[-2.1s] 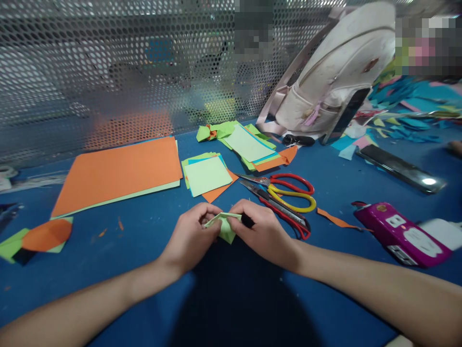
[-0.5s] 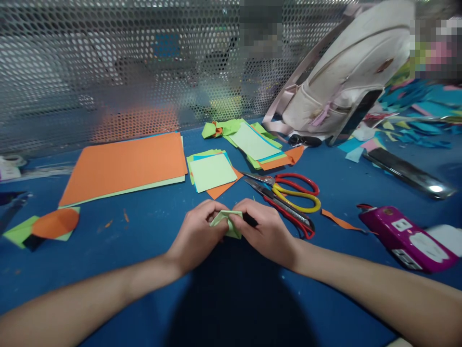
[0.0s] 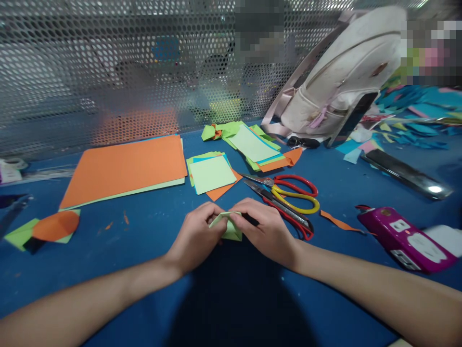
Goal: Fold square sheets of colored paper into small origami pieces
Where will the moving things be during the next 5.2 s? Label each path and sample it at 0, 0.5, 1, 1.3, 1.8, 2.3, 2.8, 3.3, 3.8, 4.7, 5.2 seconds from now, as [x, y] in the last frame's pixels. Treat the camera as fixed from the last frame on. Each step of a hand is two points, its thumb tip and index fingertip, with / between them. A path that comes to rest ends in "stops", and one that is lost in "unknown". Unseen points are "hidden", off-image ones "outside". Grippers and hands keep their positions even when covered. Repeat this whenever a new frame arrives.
left hand: [226, 217]/[226, 226] [224, 218]/[229, 221] [223, 222]/[226, 219] [226, 222]/[227, 219] [230, 222]/[227, 221] [232, 223]/[229, 223] [224, 213]/[226, 230] [226, 215]/[232, 226] [226, 212]/[233, 217] [226, 217]/[229, 218] [222, 210]/[217, 214]
right hand: [234, 215]/[228, 221] [234, 219]/[230, 216] [234, 217]/[231, 209] [235, 218]/[229, 210] [234, 218]/[229, 216] [235, 215]/[234, 222] [237, 215]/[235, 219] [236, 216]/[234, 221] [235, 217]/[234, 225] [235, 217]/[234, 224] [235, 219]/[235, 213]

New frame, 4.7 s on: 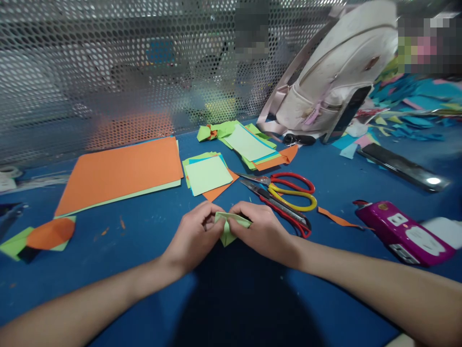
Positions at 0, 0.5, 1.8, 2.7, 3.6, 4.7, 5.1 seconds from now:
light green folded origami paper: [227, 227] [222, 219] [224, 222] [224, 220] [224, 221] [222, 223] [223, 219]
left hand: [222, 218]/[226, 219] [218, 212]/[213, 216] [223, 213]/[219, 218] stops
right hand: [231, 218]/[231, 224] [231, 220]/[230, 214] [232, 210]/[231, 218] [234, 205]/[234, 215] [232, 212]/[236, 219] [224, 220]/[237, 228] [225, 226]/[237, 234]

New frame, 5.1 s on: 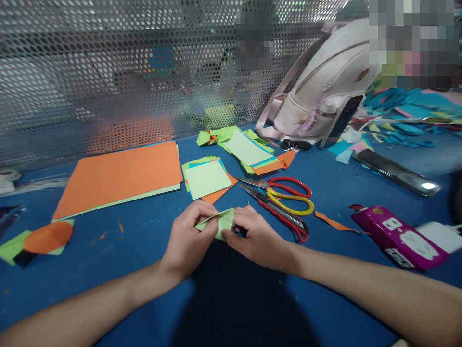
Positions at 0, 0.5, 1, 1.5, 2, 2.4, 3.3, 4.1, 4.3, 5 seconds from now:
light green folded origami paper: [222, 223] [224, 224] [224, 233] [224, 221] [225, 225] [226, 228] [232, 227] [226, 229] [227, 224] [227, 223]
left hand: [214, 217]/[216, 221] [218, 217]/[218, 222] [217, 227]/[221, 228] [222, 222]/[218, 215] [223, 217]/[225, 219] [224, 215]/[224, 227] [228, 229]/[230, 222] [220, 222]/[222, 227] [222, 223]/[224, 220] [218, 221]/[218, 228]
right hand: [224, 230]/[236, 239] [231, 216]/[245, 229] [229, 224]/[238, 231] [231, 218]/[240, 226] [231, 217]/[239, 227] [230, 217]/[234, 225] [234, 210]/[232, 217] [229, 221]/[234, 228] [232, 217]/[240, 226] [233, 215]/[237, 223]

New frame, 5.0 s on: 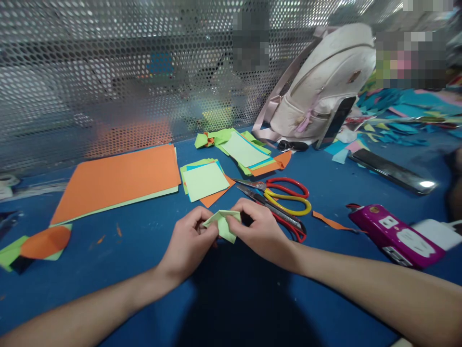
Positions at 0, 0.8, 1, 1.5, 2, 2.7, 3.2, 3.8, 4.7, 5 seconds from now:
light green folded origami paper: [224, 225] [224, 227] [226, 223] [229, 219] [223, 226] [219, 224] [221, 228] [224, 232] [224, 234] [218, 217]
left hand: [216, 223]/[216, 229] [219, 224]/[218, 229] [215, 219]/[212, 229] [217, 215]/[208, 232] [222, 216]/[220, 223] [221, 221]/[218, 216] [221, 217]/[226, 219] [224, 223]/[229, 223] [221, 220]/[228, 223] [214, 207]/[214, 212]
right hand: [231, 217]/[234, 224] [230, 219]/[233, 228] [233, 215]/[240, 224] [236, 212]/[242, 220] [229, 219]/[232, 227] [232, 216]/[234, 224] [229, 214]/[230, 224] [229, 214]/[225, 222] [229, 216]/[231, 226] [229, 213]/[227, 213]

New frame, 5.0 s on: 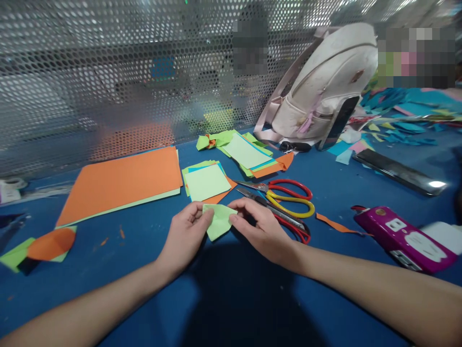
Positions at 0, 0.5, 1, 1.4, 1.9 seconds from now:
left hand: [216, 210]/[216, 214] [217, 215]/[213, 219] [217, 219]/[209, 224] [215, 221]/[210, 223] [219, 224]/[216, 223]
right hand: [231, 215]/[228, 215] [231, 215]/[233, 221] [227, 223]/[231, 225] [227, 222]/[237, 231] [228, 220]/[234, 231]

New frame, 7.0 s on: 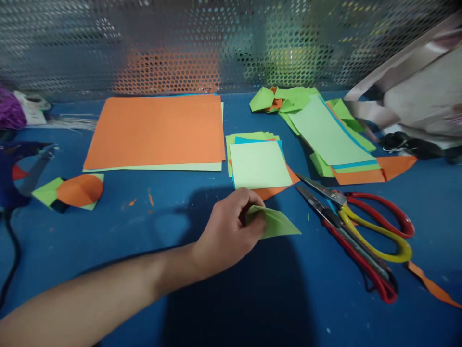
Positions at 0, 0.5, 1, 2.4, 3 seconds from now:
light green folded origami paper: [273, 223] [274, 226] [256, 221] [239, 229] [248, 221]
left hand: [257, 217]/[261, 218] [257, 219]/[260, 221] [242, 219]/[244, 217] [243, 209]/[248, 220] [243, 212]/[249, 208]

